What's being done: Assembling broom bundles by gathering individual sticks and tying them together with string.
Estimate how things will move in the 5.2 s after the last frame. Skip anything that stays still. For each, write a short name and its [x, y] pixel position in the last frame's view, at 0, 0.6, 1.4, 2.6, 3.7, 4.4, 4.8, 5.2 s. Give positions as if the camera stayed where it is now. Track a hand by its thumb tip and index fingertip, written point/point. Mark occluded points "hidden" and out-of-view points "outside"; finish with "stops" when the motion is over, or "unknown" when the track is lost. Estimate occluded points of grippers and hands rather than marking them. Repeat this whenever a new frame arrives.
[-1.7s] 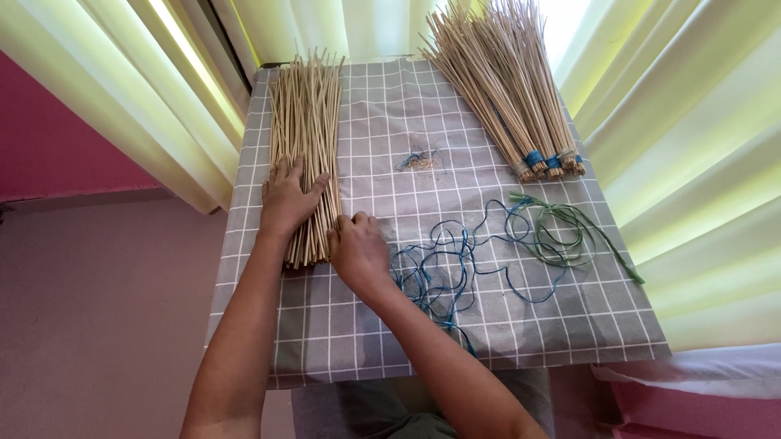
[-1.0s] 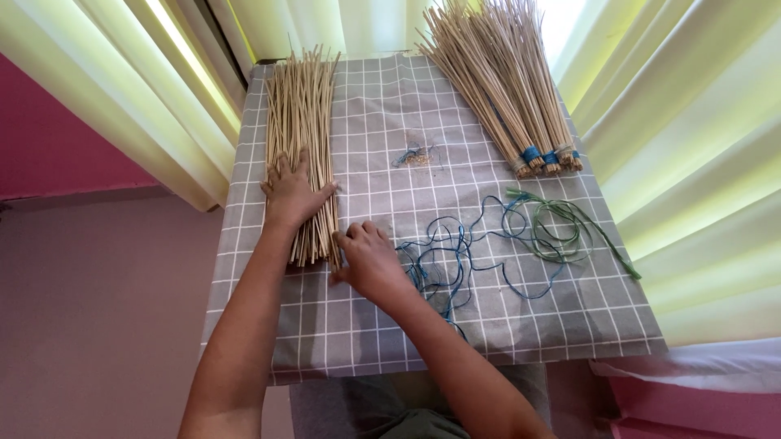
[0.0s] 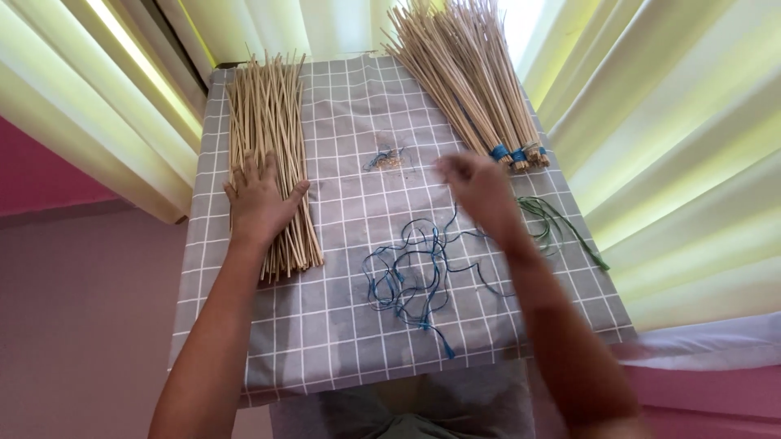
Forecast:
stick bundle with blue binding: [463, 90] [461, 85] [486, 89] [376, 165] [277, 173] [334, 197] [394, 208] [388, 232]
blue string: [498, 152] hidden hidden [379, 312] [400, 322] [634, 148] [706, 60] [598, 142]
left hand: [309, 177]/[269, 153] [313, 201]/[308, 197] [340, 205]/[340, 195] [392, 201]/[396, 223] [307, 193]/[327, 206] [366, 241]/[377, 254] [413, 264]/[418, 272] [406, 251]/[417, 261]
right hand: [440, 170]/[436, 164] [482, 133]/[499, 128] [506, 166]/[507, 166] [391, 316]/[383, 307] [399, 295]/[384, 303] [736, 44]/[726, 85] [736, 9]/[730, 49] [633, 104]/[608, 121]

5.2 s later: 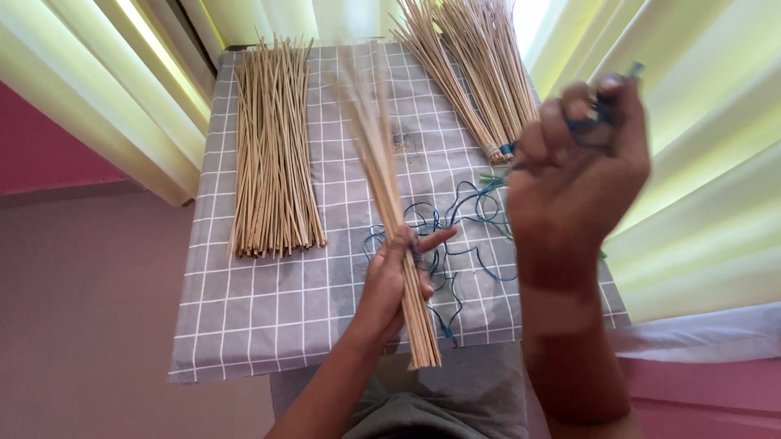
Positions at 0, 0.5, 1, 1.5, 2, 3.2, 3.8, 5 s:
stick bundle with blue binding: [388, 207] [335, 176] [242, 174] [294, 204] [304, 193] [268, 140] [279, 142] hidden
blue string: [592, 116] [435, 250] [434, 239] [437, 251] [423, 252] stops
left hand: [405, 227]/[416, 238] [341, 186]/[367, 206] [283, 208]/[299, 227] [320, 247]/[322, 262] [328, 231]/[339, 251] [278, 148]/[273, 168] [284, 149]/[266, 144] [297, 151]/[282, 133]
right hand: [626, 79]/[602, 94] [421, 252]/[412, 243] [421, 240]/[419, 232] [428, 271]/[419, 246] [486, 236]/[474, 224] [346, 267]/[345, 246] [329, 243]/[327, 229] [297, 181]/[307, 155]

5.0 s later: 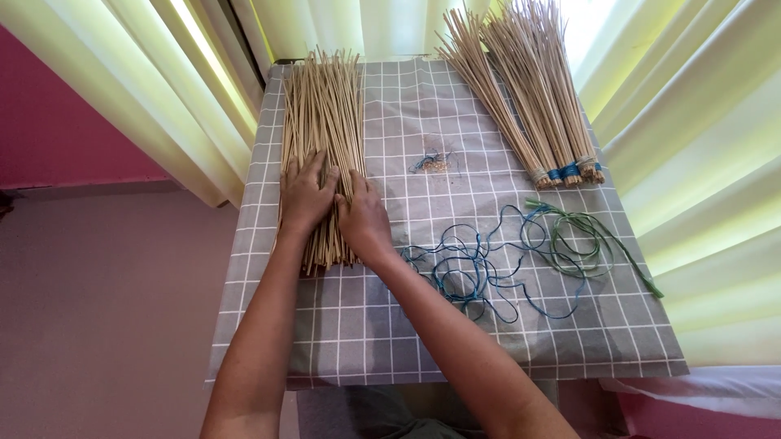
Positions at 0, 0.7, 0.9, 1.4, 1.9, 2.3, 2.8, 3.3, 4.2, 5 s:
stick bundle with pale binding: [498, 110] [498, 110] [498, 110] [498, 110] [498, 110] [498, 110] [498, 110] [498, 110] [498, 110] [537, 104]
pile of loose sticks: [323, 161] [324, 162] [325, 163] [326, 162] [328, 160] [330, 161] [332, 162] [341, 163] [337, 171] [337, 171]
left hand: [339, 168]/[324, 149] [330, 178]/[319, 154] [338, 177]/[321, 151] [345, 167]/[324, 150] [332, 168]/[320, 150] [341, 160]/[322, 149] [363, 217]/[345, 182] [380, 239]/[368, 218] [395, 252]/[385, 238] [389, 266]/[392, 249]
right hand: [338, 199]/[349, 173] [346, 200]/[351, 173] [343, 203]/[352, 175] [335, 202]/[351, 169] [346, 203]/[359, 177] [357, 206]/[353, 182] [379, 271]/[380, 236] [403, 249]/[393, 234] [519, 162]/[541, 156] [566, 165]/[581, 164]

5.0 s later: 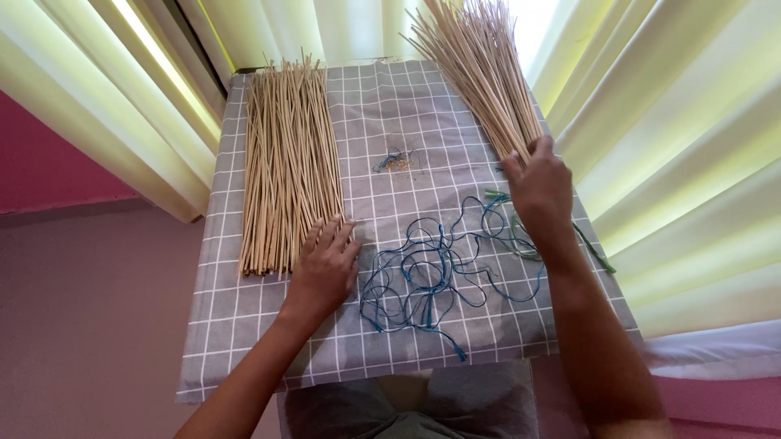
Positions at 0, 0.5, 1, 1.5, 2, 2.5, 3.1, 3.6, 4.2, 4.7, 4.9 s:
stick bundle with pale binding: [483, 98] [462, 131] [363, 156] [366, 169] [382, 175] [334, 180] [301, 171] [362, 193] [349, 189] [338, 177] [314, 178]
pale string: hidden [492, 258] [404, 290] [384, 301] [384, 309] [393, 284] [398, 314] [498, 163] [462, 214] [452, 245] [483, 258]
left hand: [355, 262]/[358, 246] [378, 245]/[385, 236] [384, 191]/[393, 204] [381, 197]/[383, 213] [393, 203]/[397, 221] [345, 190]/[361, 203] [341, 205]/[349, 208] [388, 239]/[398, 250] [376, 217]/[395, 225] [362, 209]/[373, 211] [344, 215]/[354, 215]
right hand: [512, 153]/[527, 151] [496, 214]/[485, 219] [416, 255]/[406, 248] [399, 299]/[388, 290] [400, 309]/[388, 298] [413, 282]/[405, 282] [404, 300]/[390, 301] [506, 137]/[493, 147] [473, 207]/[460, 202] [451, 244]/[442, 241] [485, 256]/[478, 253]

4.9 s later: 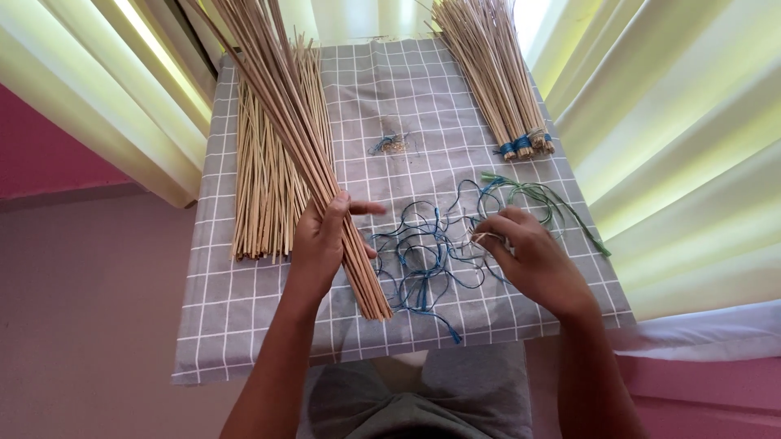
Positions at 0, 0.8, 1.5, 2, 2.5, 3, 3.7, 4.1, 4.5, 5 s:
stick bundle with pale binding: [307, 159] [345, 176] [268, 145] [271, 149] hidden hidden hidden hidden hidden hidden
pale string: [480, 241] [479, 265] stops
left hand: [339, 197]/[349, 197] [373, 215]/[381, 220] [293, 160]/[277, 172] [297, 165]/[272, 170] [274, 146]/[262, 161] [299, 165]/[271, 145] [277, 166]/[274, 152] [286, 169]/[270, 139] [292, 167]/[272, 140] [292, 163]/[269, 142]
right hand: [482, 239]/[474, 236] [360, 292]/[364, 285] [310, 242]/[324, 217] [312, 186]/[317, 176] [293, 183]/[312, 165] [289, 199]/[300, 167] [295, 202]/[305, 165] [290, 195]/[297, 167] [286, 193]/[306, 167] [282, 203]/[292, 175]

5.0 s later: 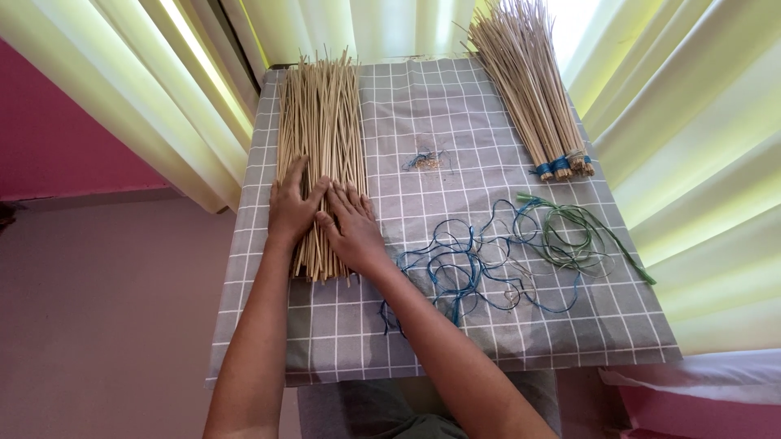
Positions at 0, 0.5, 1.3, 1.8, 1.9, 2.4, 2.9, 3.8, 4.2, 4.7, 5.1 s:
left hand: [328, 178]/[307, 157] [325, 179]/[303, 158] [312, 167]/[307, 159] [352, 293]/[339, 213] [353, 289]/[341, 216] [373, 287]/[372, 242] [373, 244]/[363, 218] [297, 199]/[289, 185] [301, 191]/[290, 181] [308, 201]/[303, 184] [347, 254]/[342, 227]
right hand: [316, 217]/[327, 189] [321, 213]/[328, 192] [354, 201]/[350, 185] [361, 291]/[356, 242] [357, 277]/[354, 237] [383, 258]/[381, 241] [381, 255]/[374, 243] [384, 256]/[379, 247] [419, 240]/[411, 229] [567, 131]/[578, 135] [557, 139]/[582, 136]

